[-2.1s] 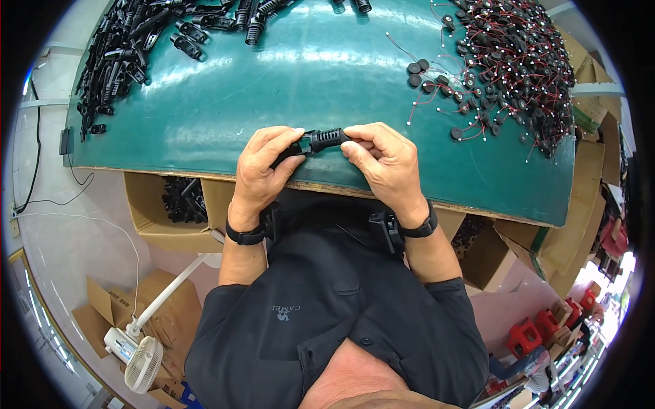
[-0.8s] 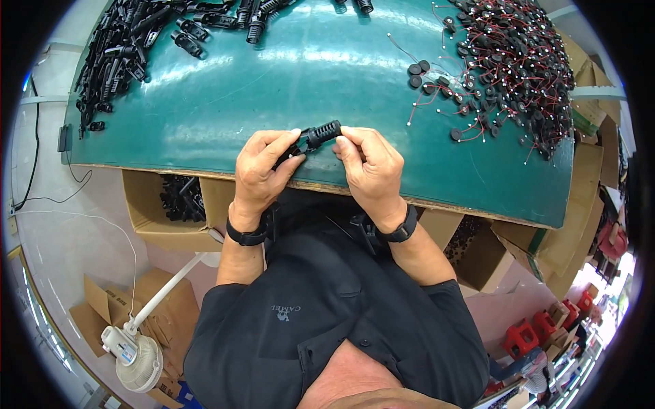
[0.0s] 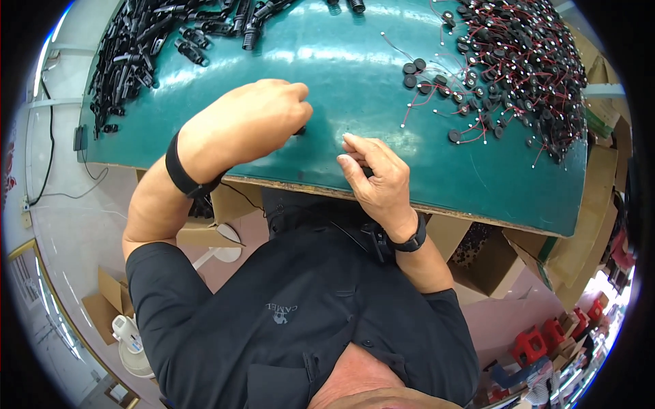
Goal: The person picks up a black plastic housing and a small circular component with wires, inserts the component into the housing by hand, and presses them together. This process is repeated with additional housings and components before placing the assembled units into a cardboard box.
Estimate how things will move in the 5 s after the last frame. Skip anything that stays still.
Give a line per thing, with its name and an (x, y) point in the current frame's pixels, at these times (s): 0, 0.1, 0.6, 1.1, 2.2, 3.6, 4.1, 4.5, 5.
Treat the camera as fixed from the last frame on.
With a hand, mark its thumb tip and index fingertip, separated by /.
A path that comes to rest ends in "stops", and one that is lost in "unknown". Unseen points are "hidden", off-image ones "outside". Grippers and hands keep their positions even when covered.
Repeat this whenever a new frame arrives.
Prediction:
black ribbed plastic housing: (295, 129) (290, 126) (206, 109) (201, 106) (184, 107) stops
black ribbed plastic housing: (191, 52) (191, 52) (191, 52) (184, 44) (300, 122) (280, 146) (296, 149) stops
round black component with wires: (409, 81) (409, 81) (409, 81) (409, 81) (410, 73) (325, 157) (328, 145) (335, 141) (332, 138)
left hand: (279, 126)/(289, 116) (274, 126)/(285, 115) (205, 124)/(198, 106) (197, 122)/(188, 108) (298, 137)/(297, 106) (289, 158)/(281, 127) (299, 162)/(293, 131) (303, 162)/(301, 135) (304, 164)/(299, 136)
right hand: (344, 157)/(347, 135) (344, 156)/(347, 134) (315, 141)/(313, 119) (203, 61)/(198, 56) (410, 86)/(413, 74) (329, 165)/(315, 154) (329, 152)/(324, 139) (336, 139)/(335, 129) (334, 144)/(334, 128)

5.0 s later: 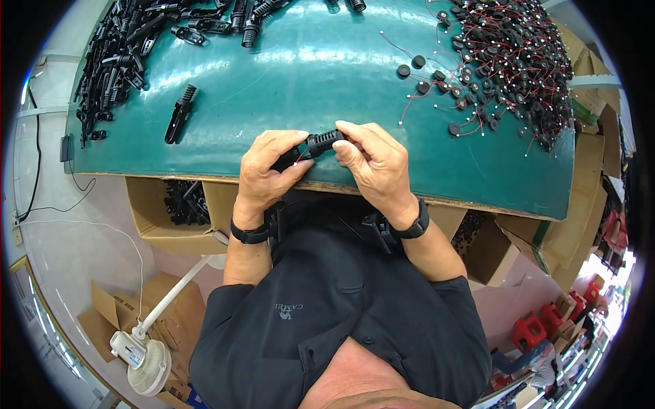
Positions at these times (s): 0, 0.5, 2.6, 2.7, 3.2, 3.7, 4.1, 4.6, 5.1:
black ribbed plastic housing: (307, 148) (309, 149) (182, 115) (181, 113) (183, 119) stops
black ribbed plastic housing: (251, 28) (251, 28) (251, 28) (251, 28) (282, 52) (292, 131) (271, 123) (280, 137) (281, 152)
round black component with wires: (403, 71) (403, 71) (403, 71) (403, 71) (403, 71) (403, 71) (413, 67) (381, 102) (362, 152)
left hand: (307, 163)/(304, 135) (308, 165)/(305, 136) (192, 123)/(176, 109) (193, 122)/(174, 107) (221, 130)/(192, 110) (298, 145)/(292, 112) (271, 133)/(268, 102) (302, 152)/(281, 115) (299, 164)/(286, 126)
right hand: (340, 142)/(338, 126) (341, 143)/(338, 125) (301, 139)/(294, 112) (272, 91)/(267, 65) (287, 78)/(284, 55) (399, 90)/(406, 73) (396, 73)/(398, 57) (387, 109)/(376, 81) (362, 171)/(355, 133)

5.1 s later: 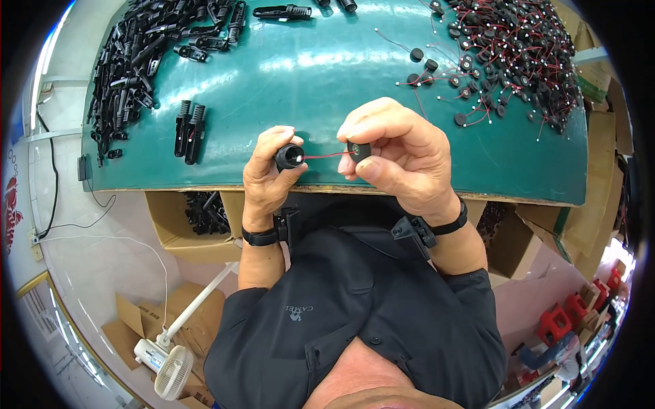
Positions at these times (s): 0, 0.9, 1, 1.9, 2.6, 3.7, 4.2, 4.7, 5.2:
black ribbed plastic housing: (289, 157) (299, 153) (305, 151) (314, 151) (310, 155) (317, 154) (318, 156) (326, 147) (333, 150)
round black component with wires: (358, 150) (335, 142) (343, 136) (350, 135) (352, 136) (351, 134) (351, 138) (353, 128) (361, 131)
left hand: (309, 168)/(292, 132) (315, 166)/(298, 130) (318, 164)/(301, 131) (324, 166)/(313, 134) (324, 171)/(315, 139) (325, 173)/(315, 144) (323, 174)/(318, 149) (330, 166)/(324, 143) (333, 169)/(328, 142)
right hand: (361, 170)/(350, 133) (331, 158)/(325, 135) (338, 150)/(335, 127) (347, 133)/(351, 122) (354, 144)/(348, 129) (357, 142)/(349, 126) (357, 147)/(351, 130) (354, 150)/(356, 120) (363, 145)/(363, 122)

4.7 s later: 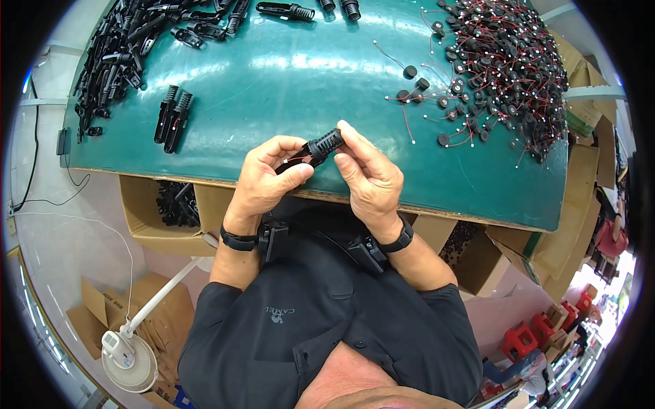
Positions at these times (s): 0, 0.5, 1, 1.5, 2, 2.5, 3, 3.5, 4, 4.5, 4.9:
black ribbed plastic housing: (310, 152) (315, 155) (316, 160) (318, 165) (320, 170) (324, 169) (325, 171) (325, 171) (324, 171) (323, 166) (320, 159)
round black component with wires: (339, 136) (346, 140) (347, 146) (349, 155) (351, 161) (356, 162) (358, 165) (359, 164) (357, 161) (353, 156) (348, 145)
left hand: (309, 171)/(307, 148) (312, 174)/(310, 147) (312, 179)/(311, 149) (309, 184)/(310, 155) (311, 188)/(313, 159) (317, 188)/(317, 159) (318, 189)/(319, 162) (318, 189)/(319, 161) (317, 189)/(318, 161) (318, 186)/(316, 157) (319, 179)/(315, 149)
right hand: (336, 158)/(342, 129) (345, 154)/(349, 132) (350, 156)/(352, 146) (348, 167)/(356, 159) (352, 172)/(356, 161) (351, 175)/(359, 157) (350, 180)/(361, 163) (353, 179)/(352, 155) (356, 174)/(354, 150) (349, 173)/(352, 142) (338, 174)/(353, 130)

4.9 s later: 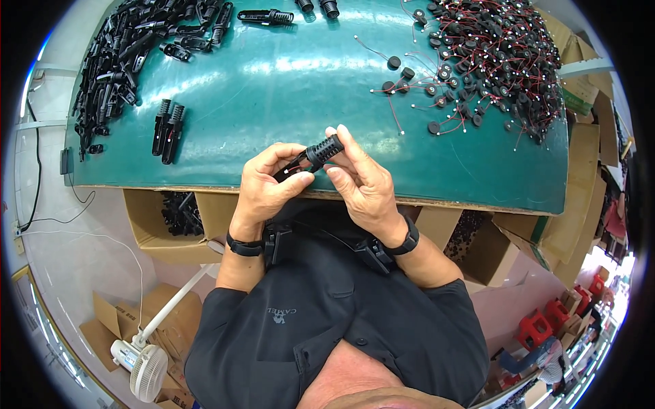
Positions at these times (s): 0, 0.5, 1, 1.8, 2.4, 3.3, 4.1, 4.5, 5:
black ribbed plastic housing: (309, 158) (253, 137) (220, 142) (188, 134) (180, 140) stops
black ribbed plastic housing: (266, 17) (266, 17) (266, 17) (270, 21) (297, 128) (302, 137) (300, 137) (282, 136) (271, 150)
round black component with wires: (407, 74) (407, 74) (407, 74) (407, 74) (407, 74) (390, 71) (375, 94) (367, 98) (327, 167)
left hand: (311, 178)/(305, 149) (242, 142)/(244, 128) (227, 156)/(218, 139) (202, 141)/(174, 127) (296, 153)/(284, 113) (303, 148)/(299, 121) (303, 148)/(297, 121) (294, 151)/(281, 124) (288, 164)/(267, 133)
right hand: (328, 171)/(339, 127) (333, 174)/(334, 144) (333, 173)/(331, 148) (274, 27)/(273, 12) (373, 126)/(379, 105) (394, 80)/(394, 71) (377, 97)/(379, 82) (370, 105)/(360, 84) (325, 177)/(319, 149)

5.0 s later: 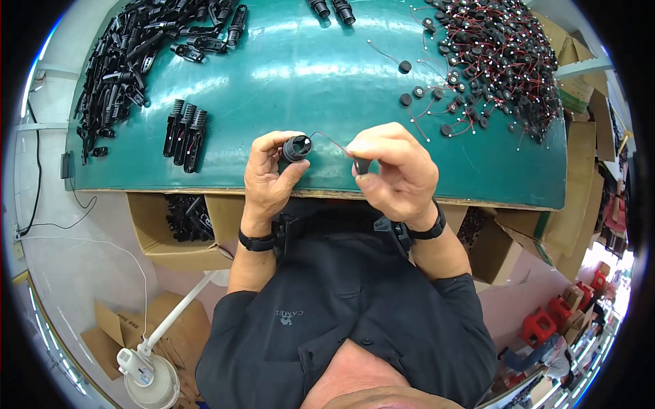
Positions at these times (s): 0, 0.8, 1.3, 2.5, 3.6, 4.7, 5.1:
black ribbed plastic housing: (294, 150) (301, 156) (318, 156) (323, 159) (326, 165) (337, 160) (335, 159)
round black component with wires: (361, 164) (335, 184) (357, 145) (366, 143) (363, 145) (360, 142) (356, 141)
left hand: (308, 165)/(288, 135) (311, 173)/(290, 140) (318, 171)/(310, 142) (310, 162)/(309, 144) (328, 181)/(320, 146) stops
right hand: (356, 175)/(352, 148) (339, 187)/(326, 171) (359, 156)/(354, 137) (365, 151)/(363, 132) (362, 154)/(359, 134) (353, 160)/(360, 129) (350, 161)/(360, 128)

